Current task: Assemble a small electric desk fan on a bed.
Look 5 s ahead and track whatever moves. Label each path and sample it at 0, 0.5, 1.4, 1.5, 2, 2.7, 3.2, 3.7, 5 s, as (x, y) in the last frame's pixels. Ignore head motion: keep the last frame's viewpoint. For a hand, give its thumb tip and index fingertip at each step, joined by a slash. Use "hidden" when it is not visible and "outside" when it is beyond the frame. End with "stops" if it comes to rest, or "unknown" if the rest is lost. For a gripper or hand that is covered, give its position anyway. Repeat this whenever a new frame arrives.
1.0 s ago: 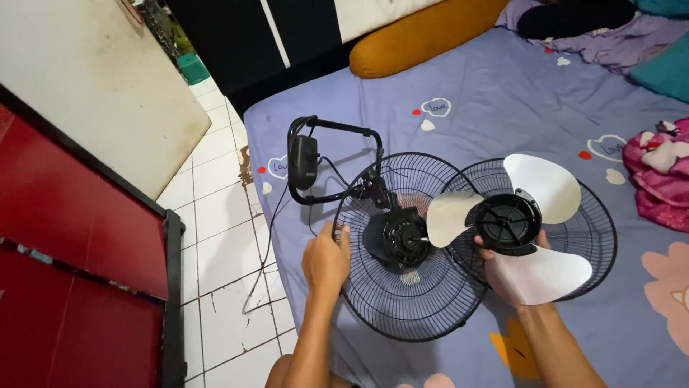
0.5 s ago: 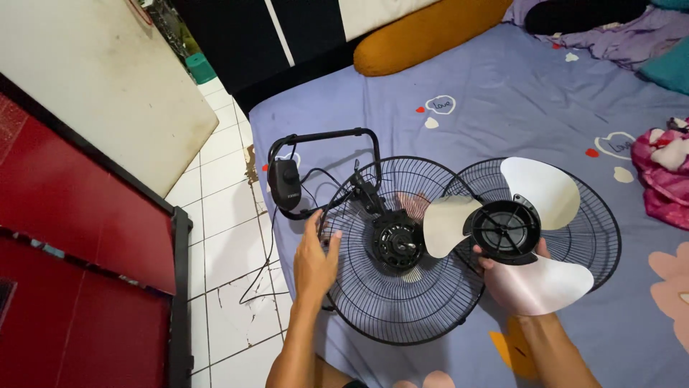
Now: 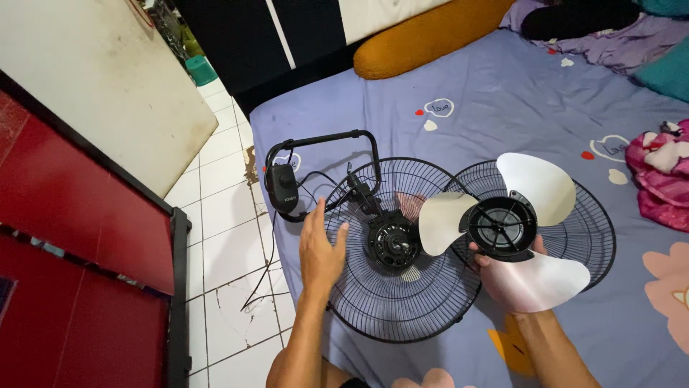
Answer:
three-blade fan propeller, blue and silver: (501, 227) (493, 224) (497, 213) (491, 209) (461, 222) (498, 214) (486, 218) (471, 219) (534, 235)
left hand: (345, 225)/(319, 199) (371, 234)/(341, 186) (419, 272)/(420, 231) (424, 266)/(419, 225) (415, 253)/(422, 233) (414, 250)/(411, 228) (424, 268)/(404, 233) (425, 277)/(407, 227) (413, 278)/(410, 238)
right hand: (540, 233)/(500, 217) (528, 227)/(482, 215) (528, 218)/(484, 213) (520, 217)/(481, 213) (450, 257)/(484, 201) (482, 246)/(547, 191) (467, 253)/(533, 193) (454, 256)/(513, 194) (538, 243)/(512, 249)

